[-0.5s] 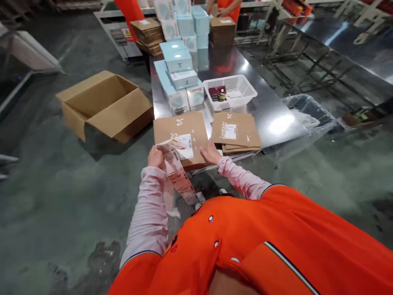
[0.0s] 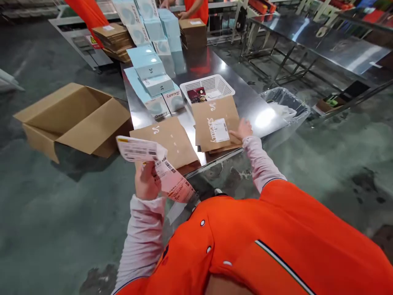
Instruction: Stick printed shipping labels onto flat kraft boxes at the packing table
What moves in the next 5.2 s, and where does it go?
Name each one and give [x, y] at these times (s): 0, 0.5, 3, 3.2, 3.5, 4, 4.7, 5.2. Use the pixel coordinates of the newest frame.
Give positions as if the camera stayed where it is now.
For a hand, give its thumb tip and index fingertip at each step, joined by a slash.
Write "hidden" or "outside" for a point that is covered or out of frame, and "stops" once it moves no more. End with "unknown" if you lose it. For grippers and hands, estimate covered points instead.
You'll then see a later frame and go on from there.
strip of shipping labels: hidden [183, 184] [173, 156] [171, 154] [166, 167] [187, 181] [180, 183] [170, 171]
flat kraft Sbeauty box: [216, 123] [226, 131] [226, 131] [226, 131] [226, 131] hidden hidden hidden
flat kraft Sbeauty box: [167, 141] [167, 141] [184, 145] [183, 141] [221, 108] [221, 129] stops
right hand: [225, 134]/[234, 120] [174, 174]/[173, 168] [201, 142]/[201, 143] [195, 144]/[195, 142] [236, 114]/[237, 115] [180, 178]/[175, 173] [157, 147]/[156, 135] [181, 156]/[181, 151]

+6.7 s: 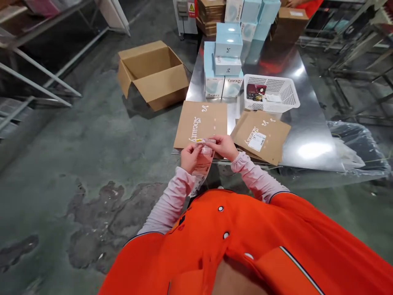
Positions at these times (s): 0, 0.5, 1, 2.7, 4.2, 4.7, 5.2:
strip of shipping labels: [203, 161] [198, 156] [198, 155] [213, 126] [203, 163] [207, 146] [211, 126]
flat kraft Sbeauty box: [201, 124] [201, 124] [201, 124] [257, 120] [259, 133] [259, 133] hidden
flat kraft Sbeauty box: hidden hidden hidden [198, 125] [198, 125] [227, 124] [258, 122]
left hand: [203, 144]/[198, 151] [191, 141]/[192, 148] [195, 138]/[194, 147] [216, 127]/[212, 127] [202, 172]/[203, 168] unknown
right hand: [203, 145]/[204, 142] [197, 139]/[200, 139] [197, 141]/[203, 141] [267, 132]/[274, 131] [199, 124]/[202, 110] unknown

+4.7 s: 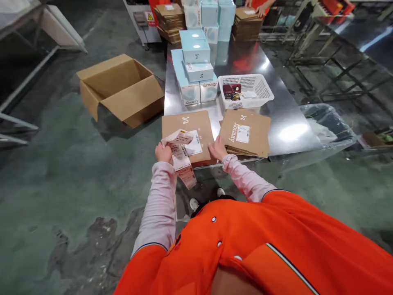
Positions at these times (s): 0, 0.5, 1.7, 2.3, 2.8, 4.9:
strip of shipping labels: [197, 159] [197, 139] [193, 167] [181, 154] hidden hidden
flat kraft Sbeauty box: [212, 131] [241, 123] [244, 134] [244, 134] hidden hidden
flat kraft Sbeauty box: hidden [191, 135] [191, 135] [192, 137] [236, 122] [245, 133]

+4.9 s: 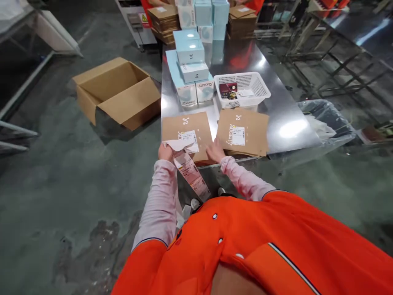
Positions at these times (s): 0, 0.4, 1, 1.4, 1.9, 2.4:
strip of shipping labels: hidden [195, 146] [206, 170] [196, 171] [193, 183] [177, 168]
flat kraft Sbeauty box: hidden [226, 122] [243, 132] stops

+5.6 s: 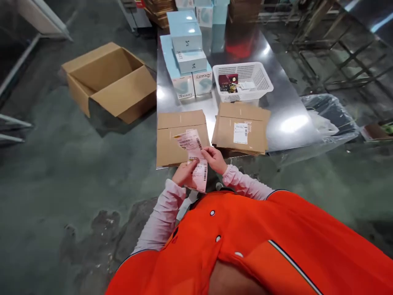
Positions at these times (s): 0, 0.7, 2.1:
strip of shipping labels: [196, 161] [186, 172] [170, 148]
flat kraft box with flaps: [181, 136] [181, 136] [233, 123]
left hand: [200, 163]/[198, 164] [185, 160]/[183, 162] [171, 148]/[173, 147]
right hand: [200, 152]/[200, 154] [179, 151]/[181, 151] [249, 129]/[253, 126]

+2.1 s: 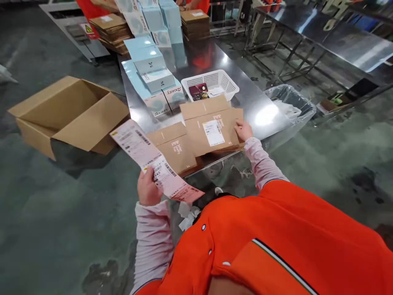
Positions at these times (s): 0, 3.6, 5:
strip of shipping labels: [157, 166] [200, 162] hidden
flat kraft box with flaps: hidden [176, 152] [165, 155]
left hand: [158, 166]/[160, 164] [198, 157]/[196, 163] unknown
right hand: [227, 128]/[231, 124] [203, 158]/[197, 142] [180, 170]/[180, 163]

